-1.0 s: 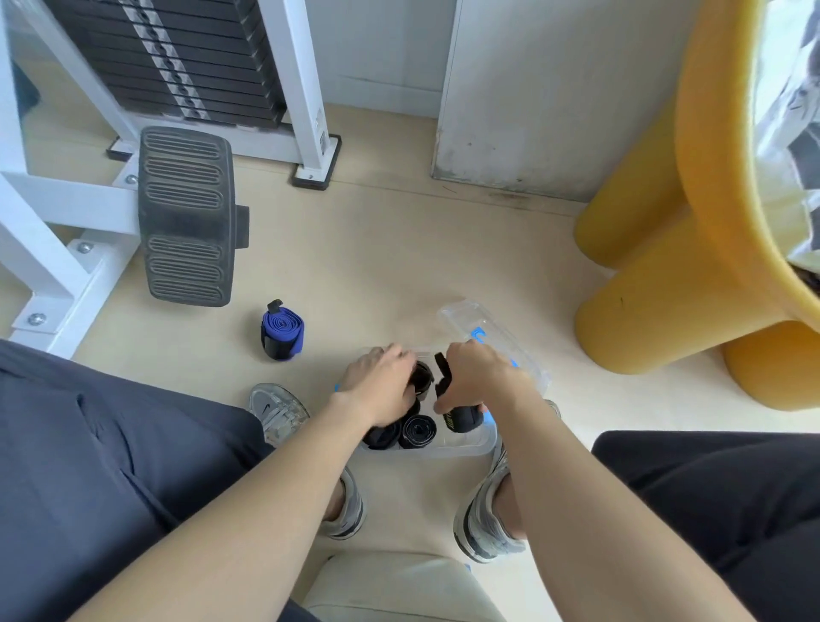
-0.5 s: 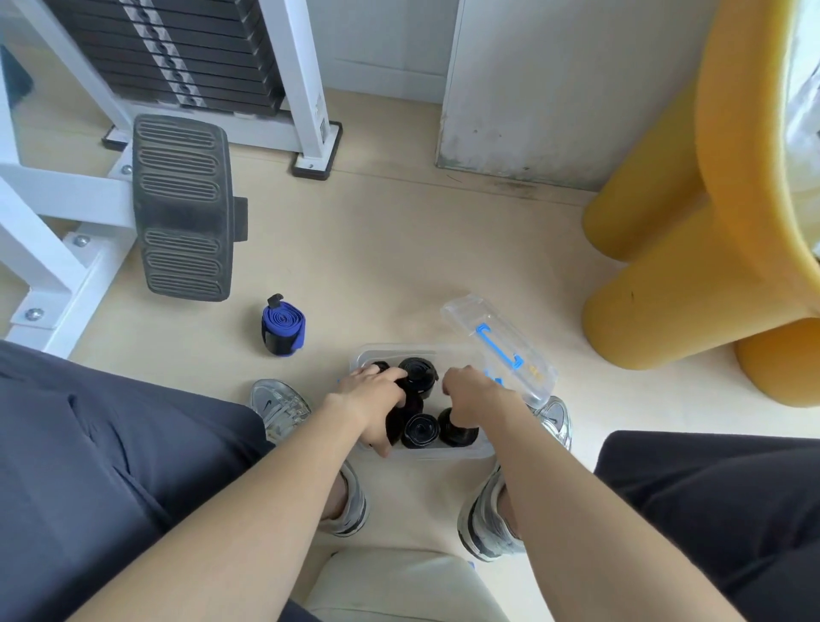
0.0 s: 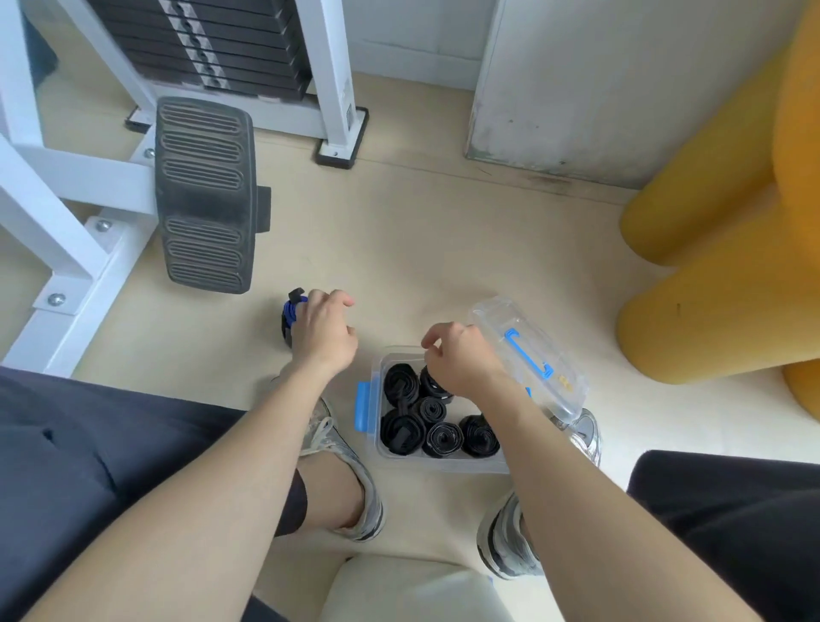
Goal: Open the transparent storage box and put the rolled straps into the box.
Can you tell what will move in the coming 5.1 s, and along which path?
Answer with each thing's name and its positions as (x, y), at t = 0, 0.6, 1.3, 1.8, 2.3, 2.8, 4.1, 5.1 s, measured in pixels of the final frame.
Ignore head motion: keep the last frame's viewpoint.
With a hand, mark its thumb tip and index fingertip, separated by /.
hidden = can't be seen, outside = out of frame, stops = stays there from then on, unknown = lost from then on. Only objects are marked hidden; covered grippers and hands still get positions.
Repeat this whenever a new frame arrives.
blue rolled strap: (295, 318) (321, 332) (409, 319) (498, 403) (482, 385) (470, 386) (480, 377) (480, 377)
clear lid with blue handle: (530, 358) (530, 358) (530, 358) (530, 358) (530, 358) (530, 358) (438, 392) (443, 396)
left hand: (339, 328)/(347, 305) (314, 356)/(303, 324) (427, 344)/(382, 314) (443, 404)/(453, 383) (421, 443)/(452, 382) (427, 447)/(453, 386) (389, 381)/(364, 381) (384, 381)/(361, 392)
right hand: (442, 349)/(428, 349) (421, 336)/(417, 346) (426, 313)/(419, 338) (486, 407)/(493, 378) (478, 401)/(496, 371) (481, 392)/(475, 389) (431, 451)/(430, 440) (503, 423)/(524, 433)

